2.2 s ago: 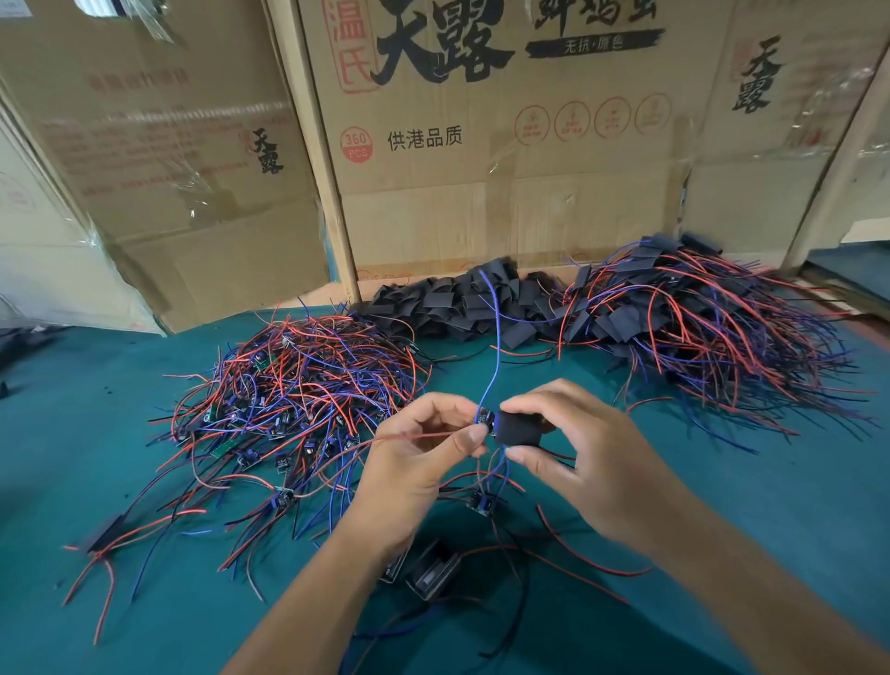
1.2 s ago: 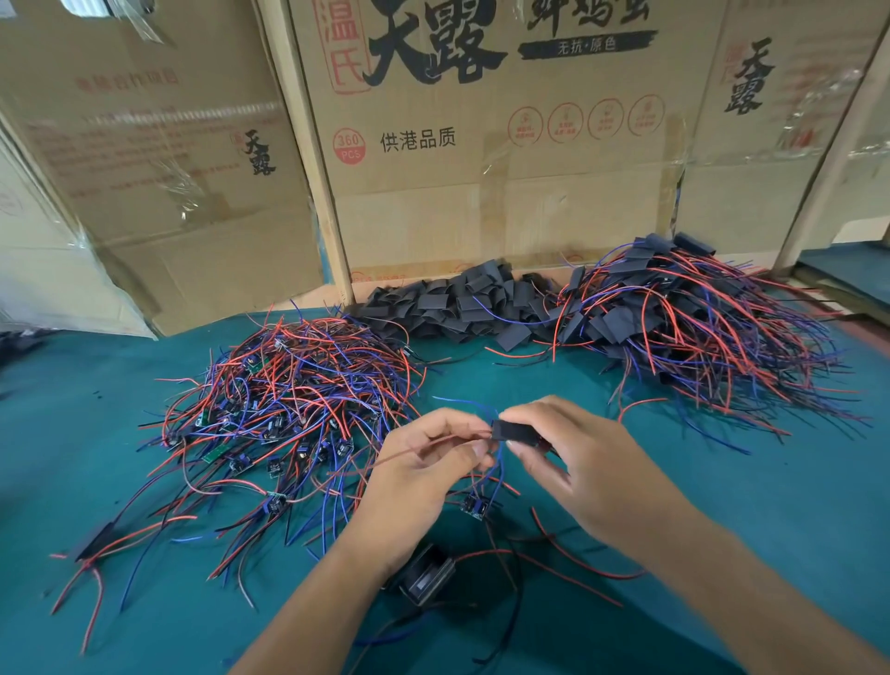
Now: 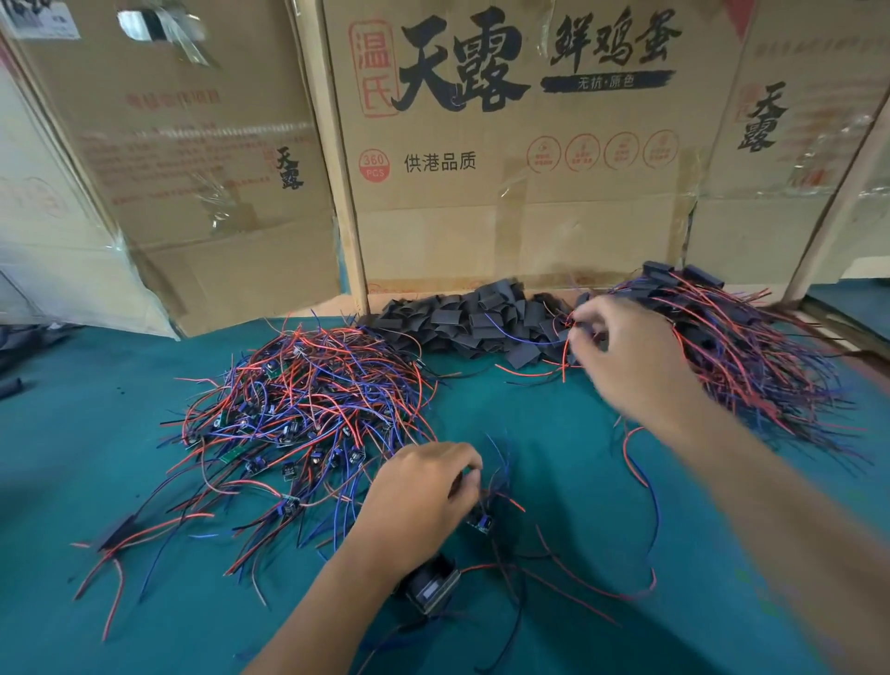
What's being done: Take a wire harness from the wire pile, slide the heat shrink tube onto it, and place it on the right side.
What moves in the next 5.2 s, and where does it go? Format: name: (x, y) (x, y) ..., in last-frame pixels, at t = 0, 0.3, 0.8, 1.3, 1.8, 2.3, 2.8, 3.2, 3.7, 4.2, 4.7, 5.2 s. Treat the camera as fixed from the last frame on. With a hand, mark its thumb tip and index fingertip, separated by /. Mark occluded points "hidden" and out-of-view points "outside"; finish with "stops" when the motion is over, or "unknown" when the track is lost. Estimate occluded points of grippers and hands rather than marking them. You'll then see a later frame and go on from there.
red and blue wire harness with small circuit board: hidden hidden (295, 501) (358, 400) (342, 383) (369, 391) (363, 390) (367, 392) (458, 443) (382, 396) (346, 379) (342, 376)
black heat shrink tube: hidden hidden hidden hidden hidden hidden hidden (453, 339) (486, 456) (512, 457) (480, 507) (481, 502)
left hand: (473, 468)/(478, 472) (294, 408)/(295, 419) (295, 512)/(288, 501) (357, 387)/(353, 408) (329, 378)/(351, 382) (361, 390)/(372, 382) (362, 390)/(367, 382) (366, 391)/(383, 383) (458, 443)/(473, 432) (384, 383)/(381, 389) (337, 365)/(335, 374) (342, 365)/(333, 371)
right hand: (576, 330)/(576, 318) (503, 455)/(497, 435) (510, 456)/(502, 440) (509, 455)/(503, 444) (519, 397)/(513, 394) (493, 336)/(491, 333) (473, 323)/(473, 319) (472, 347)/(462, 343) (487, 438)/(477, 456) (519, 455)/(501, 437) (484, 495)/(458, 496) (489, 488)/(457, 497)

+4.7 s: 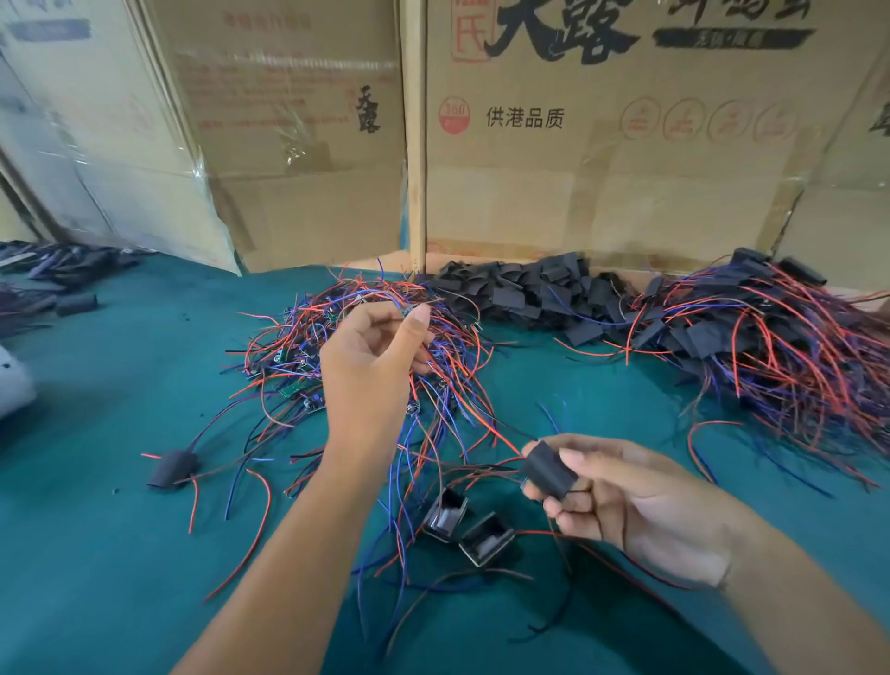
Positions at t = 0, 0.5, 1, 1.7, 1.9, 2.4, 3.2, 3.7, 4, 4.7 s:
red and blue wire harness with small circuit board: (421, 326) (420, 321) (423, 320) (427, 318) (425, 317) (468, 337) (543, 389) (547, 395) (551, 399) (557, 408)
black heat shrink tube: (549, 470) (551, 466) (557, 465) (545, 473) (548, 473) (539, 455) (574, 409) stops
left hand: (415, 310)/(410, 320) (422, 310)/(410, 316) (427, 308)/(414, 314) (431, 311)/(416, 314) (429, 311)/(415, 316) (468, 332)/(457, 337) (555, 396)/(535, 399) (555, 399)/(537, 399) (562, 407)/(539, 409) (565, 410)/(562, 419)
right hand: (556, 459)/(525, 457) (562, 453)/(524, 458) (566, 448)/(544, 453) (554, 454)/(540, 463) (556, 454)/(544, 473) (545, 450)/(518, 449) (568, 429)/(576, 385) stops

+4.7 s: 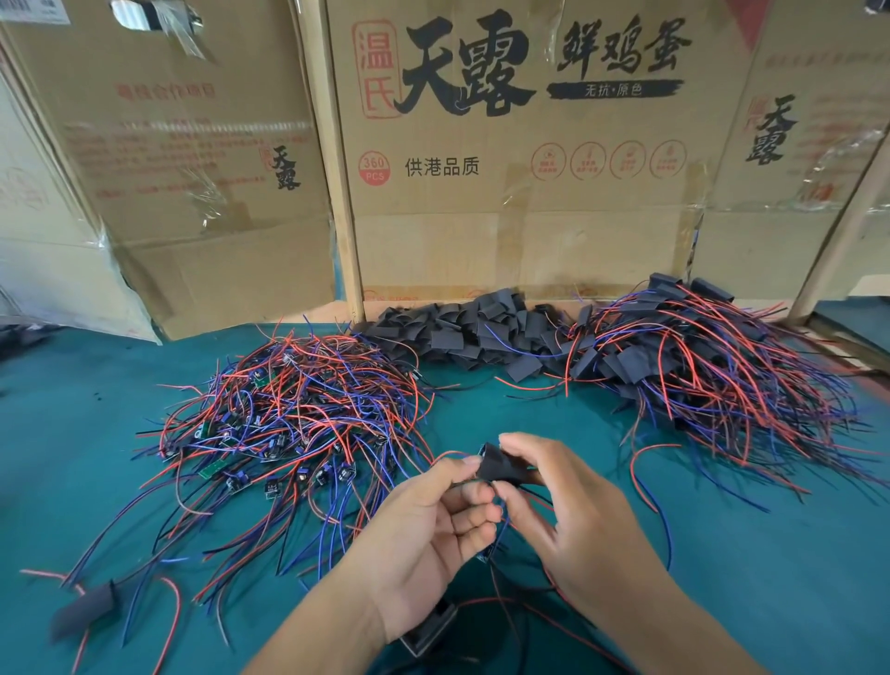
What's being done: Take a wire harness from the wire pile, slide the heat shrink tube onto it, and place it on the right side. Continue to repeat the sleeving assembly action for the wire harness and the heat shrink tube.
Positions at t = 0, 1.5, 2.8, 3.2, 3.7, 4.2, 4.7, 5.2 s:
red and blue wire harness with small circuit board: (484, 463) (616, 291) hidden hidden hidden hidden hidden hidden
black heat shrink tube: (503, 466) (615, 288) hidden hidden hidden hidden hidden hidden
red and blue wire harness with small circuit board: hidden hidden (347, 468) (348, 459) (348, 380) (408, 415) (442, 437) (449, 438)
left hand: (490, 467)/(491, 475) (462, 450)/(476, 465) (333, 469)/(355, 446) (365, 456)/(360, 442) (344, 383)/(359, 386) (411, 411)/(414, 402) (438, 428)/(447, 423) (461, 447)/(462, 455)
right hand: (497, 486)/(503, 440) (615, 294)/(614, 281) (503, 487)/(478, 453) (496, 485)/(480, 452) (501, 482)/(489, 454) (450, 505)/(435, 481) (472, 485)/(470, 498) (478, 484)/(480, 498)

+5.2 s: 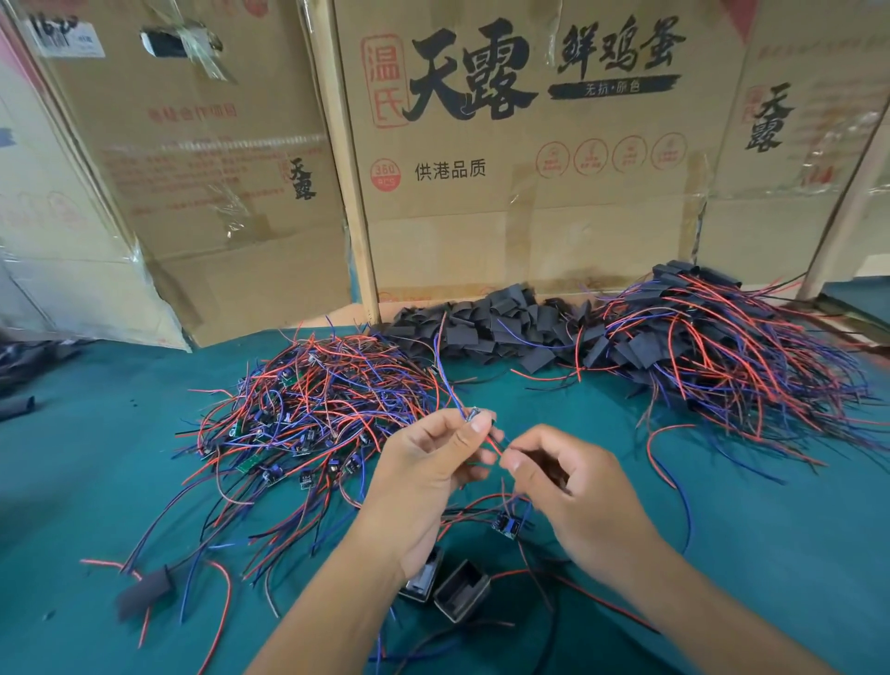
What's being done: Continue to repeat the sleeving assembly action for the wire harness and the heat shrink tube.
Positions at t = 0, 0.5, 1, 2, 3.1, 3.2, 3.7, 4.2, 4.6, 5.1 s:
red and blue wire harness with small circuit board: (476, 419) (451, 424) (423, 410) (392, 388) (397, 390) (397, 390) (394, 389) (475, 427) (491, 438) (525, 449)
black heat shrink tube: hidden hidden hidden (540, 478) (538, 515) (538, 517) (551, 503) (534, 484) (571, 476) (568, 463)
left hand: (488, 425)/(488, 435) (458, 416)/(464, 426) (435, 406)/(427, 425) (381, 374)/(403, 380) (386, 377)/(406, 381) (389, 379)/(409, 381) (385, 380)/(400, 380) (497, 431)/(483, 431) (513, 446)/(505, 438) (521, 446)/(521, 455)
right hand: (504, 461)/(508, 473) (520, 336)/(512, 341) (461, 341)/(470, 326) (516, 455)/(489, 462) (553, 469)/(488, 513) (555, 470)/(489, 513) (570, 461)/(498, 498) (532, 496)/(509, 489) (539, 488)/(543, 453) (534, 481)/(549, 445)

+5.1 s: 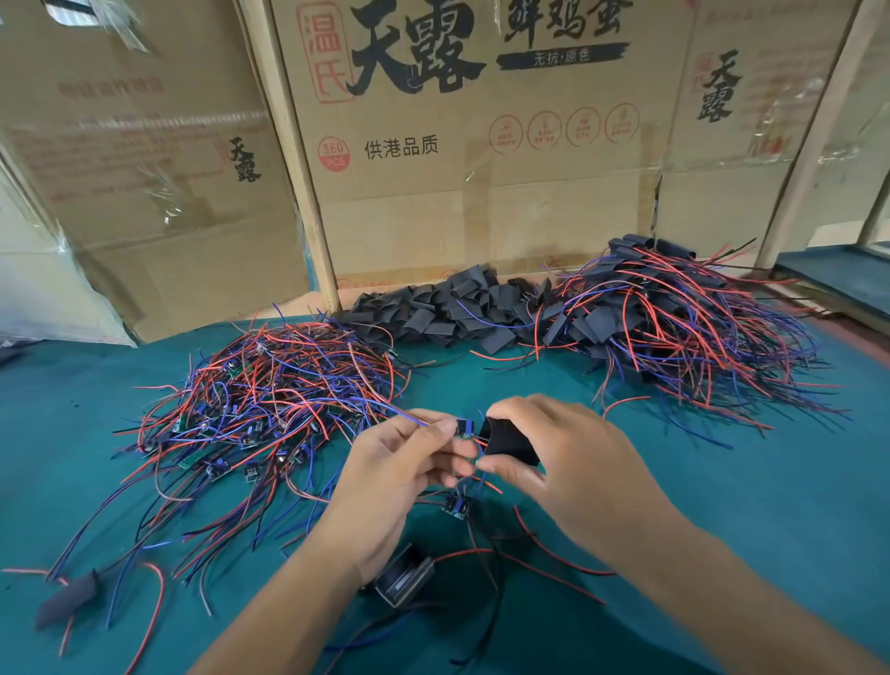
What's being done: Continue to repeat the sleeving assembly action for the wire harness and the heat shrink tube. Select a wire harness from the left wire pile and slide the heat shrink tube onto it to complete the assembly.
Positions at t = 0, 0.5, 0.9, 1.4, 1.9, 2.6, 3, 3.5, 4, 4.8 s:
red and blue wire harness with small circuit board: (466, 427) (474, 441) (470, 450) (458, 444) (616, 206) hidden hidden hidden hidden hidden
black heat shrink tube: (510, 440) (506, 440) (496, 451) (480, 446) (626, 206) hidden hidden hidden hidden hidden
red and blue wire harness with small circuit board: hidden hidden hidden hidden hidden hidden hidden hidden (294, 454) (199, 362)
left hand: (460, 424)/(460, 434) (478, 440)/(464, 456) (483, 451)/(470, 454) (464, 449)/(461, 447) (444, 426)/(460, 429) (386, 422)/(394, 433) (267, 449)/(275, 457) (302, 437)/(286, 447) (310, 449)/(291, 452) (201, 358)/(206, 348)
right hand: (475, 460)/(492, 423) (481, 472)/(496, 431) (476, 479)/(485, 438) (497, 477)/(486, 439) (632, 211)/(635, 197) (485, 420)/(475, 382) (472, 448)/(459, 411) (461, 434)/(452, 402) (461, 437)/(454, 411) (466, 434)/(458, 416)

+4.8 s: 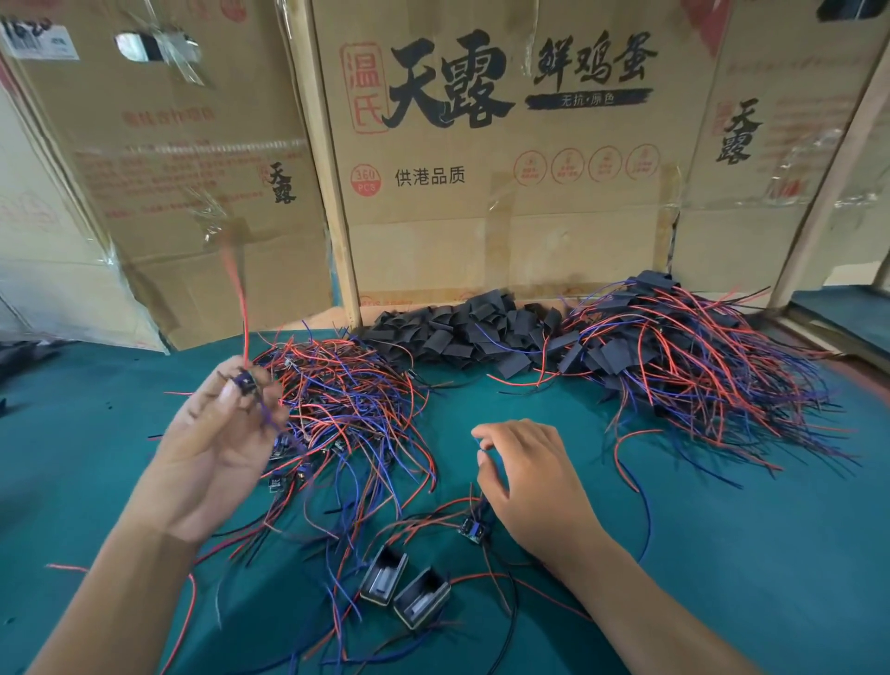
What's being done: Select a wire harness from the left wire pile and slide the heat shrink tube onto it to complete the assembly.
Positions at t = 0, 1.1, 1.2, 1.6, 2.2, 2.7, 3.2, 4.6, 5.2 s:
red and blue wire harness with small circuit board: (246, 383) (405, 422) (403, 422) (392, 416) (416, 421) (323, 385) (328, 387) (326, 383) (362, 397)
black heat shrink tube: hidden hidden hidden hidden (441, 466) (503, 469) (488, 473) (475, 481) (484, 465)
left hand: (248, 380)/(252, 370) (421, 429)/(411, 416) (420, 428)/(412, 421) (408, 422)/(402, 416) (416, 425)/(422, 414) (327, 388)/(319, 383) (331, 390)/(321, 384) (320, 384)/(319, 378) (361, 401)/(350, 396)
right hand: (484, 460)/(477, 441) (466, 367)/(465, 365) (451, 350)/(452, 347) (460, 338)/(467, 344) (448, 453)/(422, 452) (508, 466)/(487, 477) (491, 464)/(466, 494) (482, 476)/(442, 493) (486, 455)/(455, 481)

